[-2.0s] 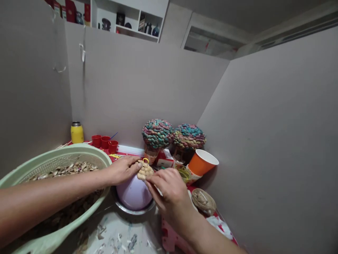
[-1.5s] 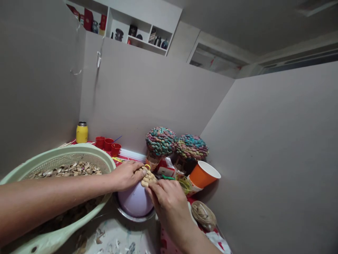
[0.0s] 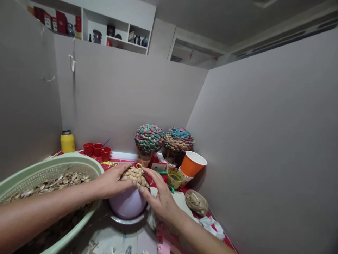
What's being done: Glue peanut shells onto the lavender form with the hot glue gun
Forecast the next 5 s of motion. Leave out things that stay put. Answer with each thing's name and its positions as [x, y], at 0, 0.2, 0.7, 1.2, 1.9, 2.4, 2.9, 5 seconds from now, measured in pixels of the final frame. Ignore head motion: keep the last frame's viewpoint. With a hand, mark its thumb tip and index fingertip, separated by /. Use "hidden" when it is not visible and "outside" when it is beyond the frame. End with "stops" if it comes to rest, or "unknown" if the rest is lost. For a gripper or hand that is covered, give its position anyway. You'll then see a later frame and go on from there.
left hand: [134, 181]/[137, 169] [135, 182]/[137, 166] [134, 183]/[136, 167] [134, 182]/[135, 165] [135, 163]/[131, 156] unknown
right hand: [143, 186]/[143, 170] [142, 187]/[141, 168] [143, 190]/[142, 166] [141, 189]/[142, 167] [140, 187]/[141, 166] [141, 190]/[141, 166] outside/[157, 244] [178, 252]/[170, 222]

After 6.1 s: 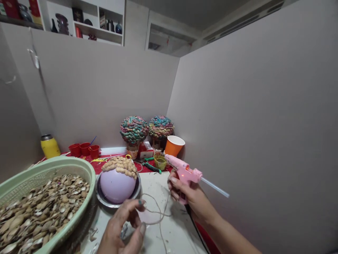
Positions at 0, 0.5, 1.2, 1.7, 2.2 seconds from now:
pink hot glue gun: [184, 171] [164, 156] [151, 160] [153, 163] [153, 162]
left hand: [141, 223]/[144, 206] [111, 184]/[102, 167] [107, 176]/[101, 164] [106, 183]/[101, 171] [108, 189]/[102, 175]
right hand: [171, 177]/[170, 181] [153, 158]/[149, 156] [143, 163]/[140, 156] [144, 165]/[142, 157] [144, 164]/[140, 161]

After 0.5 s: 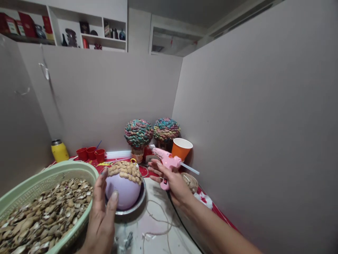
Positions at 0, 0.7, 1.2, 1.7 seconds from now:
pink hot glue gun: [168, 161] [156, 165] [157, 168] [157, 167]
left hand: [113, 190]/[105, 173] [110, 182]/[105, 169] [110, 188]/[105, 176] [112, 195]/[106, 181]
right hand: [157, 163]/[153, 161] [147, 168]/[144, 161] [148, 171]/[146, 162] [148, 170]/[144, 165]

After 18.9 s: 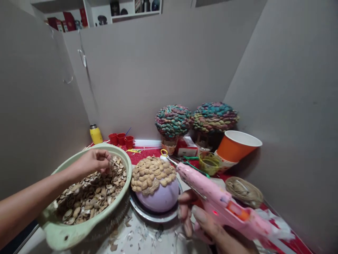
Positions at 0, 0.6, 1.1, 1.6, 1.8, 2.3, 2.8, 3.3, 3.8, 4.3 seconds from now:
lavender ball partly covered in peanut shells: [155, 185] [155, 185] [155, 185] [155, 185] [155, 185] [155, 185] [161, 187] stops
pink hot glue gun: hidden [202, 208] [205, 206] [213, 197] [206, 210] [205, 212] [221, 182] [207, 171] [205, 171] [200, 171]
peanut shell piece: [110, 163] [154, 205] [177, 230] [182, 223] [176, 236] [173, 235] [159, 182] hidden hidden hidden
left hand: [112, 166]/[110, 163] [158, 214]/[156, 211] [186, 236]/[172, 233] outside [178, 227]/[167, 223] [175, 232]/[167, 221] [158, 190]/[157, 191] [161, 182]/[166, 187] [164, 182]/[167, 187] [165, 180]/[167, 183]

